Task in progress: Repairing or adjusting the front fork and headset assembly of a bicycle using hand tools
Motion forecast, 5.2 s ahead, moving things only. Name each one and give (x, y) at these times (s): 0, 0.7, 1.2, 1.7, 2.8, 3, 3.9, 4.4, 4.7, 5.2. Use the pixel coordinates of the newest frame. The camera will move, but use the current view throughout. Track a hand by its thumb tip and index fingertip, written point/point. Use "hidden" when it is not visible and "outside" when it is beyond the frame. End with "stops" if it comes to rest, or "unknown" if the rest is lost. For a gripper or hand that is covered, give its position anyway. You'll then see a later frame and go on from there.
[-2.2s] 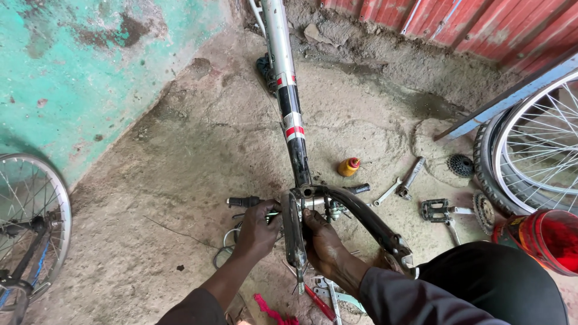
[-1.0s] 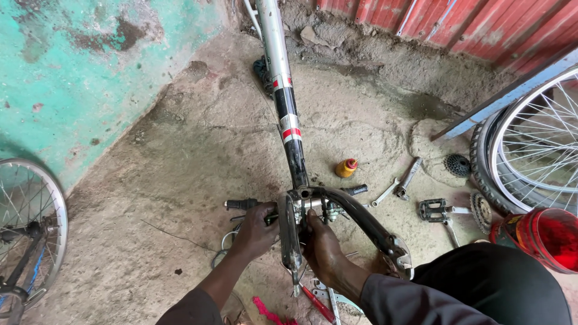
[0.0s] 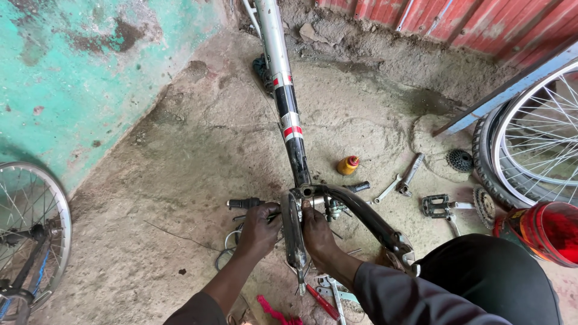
folding hex key multi-tool: (272, 217) (270, 215) (271, 216) (270, 217) (266, 252) (270, 250) (269, 250) (271, 219) stops
right hand: (309, 203)/(296, 222) (297, 232)/(282, 246) (314, 217)/(297, 226) (306, 214)/(298, 214) (302, 214)/(294, 213) (297, 216)/(292, 214) (302, 214)/(293, 215) (303, 214)/(293, 216) (302, 217)/(292, 222) (300, 231)/(290, 231)

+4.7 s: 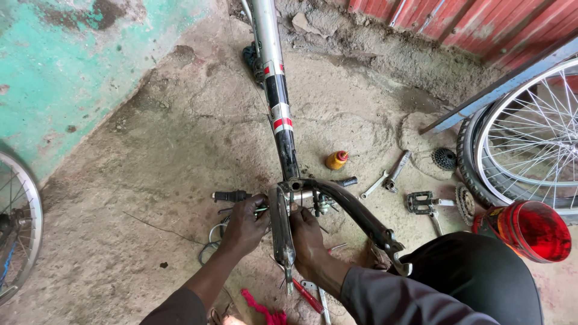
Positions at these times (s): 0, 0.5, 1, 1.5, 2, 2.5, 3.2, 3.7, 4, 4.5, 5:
folding hex key multi-tool: (260, 209) (260, 212) (261, 212) (260, 213) (264, 241) (263, 244) (261, 243) (263, 242) (256, 248) (256, 249) (252, 243)
right hand: (293, 208)/(282, 214) (291, 222)/(280, 222) (292, 218)/(279, 223) (294, 209)/(283, 207) (293, 211)/(284, 202) (293, 211)/(286, 201) (293, 208)/(283, 201) stops

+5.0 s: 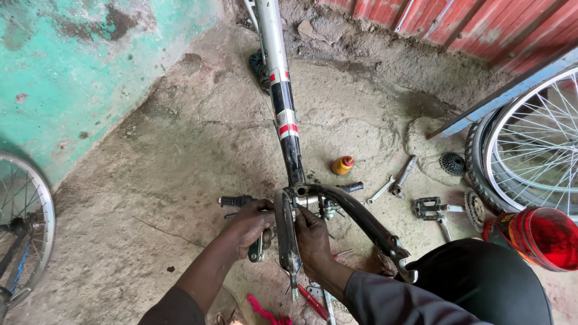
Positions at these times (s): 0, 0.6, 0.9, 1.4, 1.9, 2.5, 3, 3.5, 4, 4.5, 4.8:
folding hex key multi-tool: (256, 247) (256, 252) (267, 213) (271, 214) (269, 215) (251, 259) (255, 255) (256, 250) (257, 250) (255, 255) (258, 258)
left hand: (281, 216)/(279, 212) (274, 217)/(267, 202) (276, 216)/(267, 199) (273, 217)/(275, 206) (273, 221)/(275, 209) (274, 221)/(276, 221) (274, 220)/(273, 221) (275, 216)/(270, 223) (281, 217)/(276, 227) (286, 209)/(277, 211) (279, 216)/(275, 212)
right hand: (295, 214)/(285, 208) (295, 212)/(284, 206) (295, 211)/(285, 206) (296, 212)/(285, 207) (295, 211)/(283, 210) (295, 216)/(284, 211) (294, 230)/(290, 215) (290, 229)/(287, 213) (297, 219)/(287, 212) stops

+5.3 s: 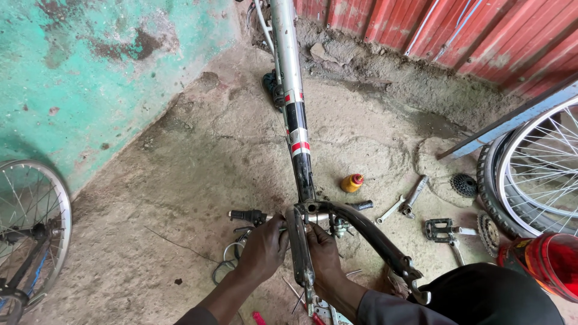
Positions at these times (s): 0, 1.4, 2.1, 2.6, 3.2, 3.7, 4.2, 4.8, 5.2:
folding hex key multi-tool: hidden hidden (272, 272) (299, 292) (343, 291) (344, 292) (337, 279) (255, 237) (270, 248)
left hand: (286, 233)/(283, 220) (281, 236)/(291, 212) (283, 239)/(285, 241) (299, 276)/(305, 271) (347, 295)/(328, 285) (353, 308)/(334, 318) (342, 298)/(334, 282) (247, 222)/(257, 214) (279, 222)/(288, 227)
right hand: (305, 233)/(297, 224) (307, 280)/(308, 280) (372, 317)/(368, 306) outside (370, 274)/(346, 265) (354, 272)/(336, 261) (357, 268)/(338, 265) (343, 292)/(328, 297) (353, 271)/(352, 279)

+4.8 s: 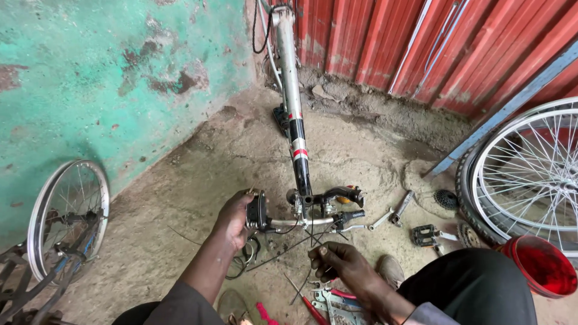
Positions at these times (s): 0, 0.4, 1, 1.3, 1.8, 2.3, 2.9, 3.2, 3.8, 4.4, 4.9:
folding hex key multi-tool: (256, 210) (268, 227) (270, 238) (278, 221) (279, 218) (278, 219) (275, 230) (274, 234) (271, 243) (271, 243) (282, 218)
left hand: (251, 198)/(259, 193) (276, 206)/(283, 212) (282, 219)/(287, 220) (267, 231)/(283, 217) (263, 227)/(281, 213) (272, 223)/(283, 217) (286, 219)/(285, 219) (287, 218)/(287, 221) (283, 214)/(282, 219) (282, 214)/(282, 219) (291, 216)/(287, 219)
right hand: (322, 249)/(311, 257) (333, 243)/(332, 252) (316, 287)/(316, 277) (307, 273)/(308, 265) (312, 226)/(307, 214) (303, 222)/(299, 218) (301, 222)/(299, 217) (305, 220)/(302, 223) (303, 221)/(300, 219) (303, 219)/(300, 216) (305, 216)/(299, 216)

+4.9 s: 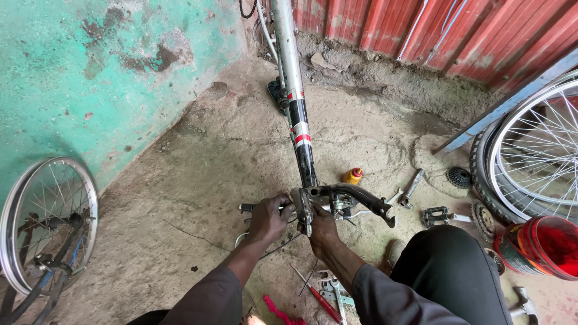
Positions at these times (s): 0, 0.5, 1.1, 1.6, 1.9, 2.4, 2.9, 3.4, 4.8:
folding hex key multi-tool: (284, 209) (284, 208) (287, 208) (267, 238) (270, 241) (271, 238) (269, 235) (279, 214) (284, 219)
left hand: (293, 207)/(289, 209) (291, 210)/(290, 209) (289, 214)/(292, 200) (284, 210)/(289, 212) (287, 210)/(290, 212) (290, 209)/(290, 213) (285, 209)/(284, 215) (289, 212)/(283, 201) (275, 221)/(288, 202)

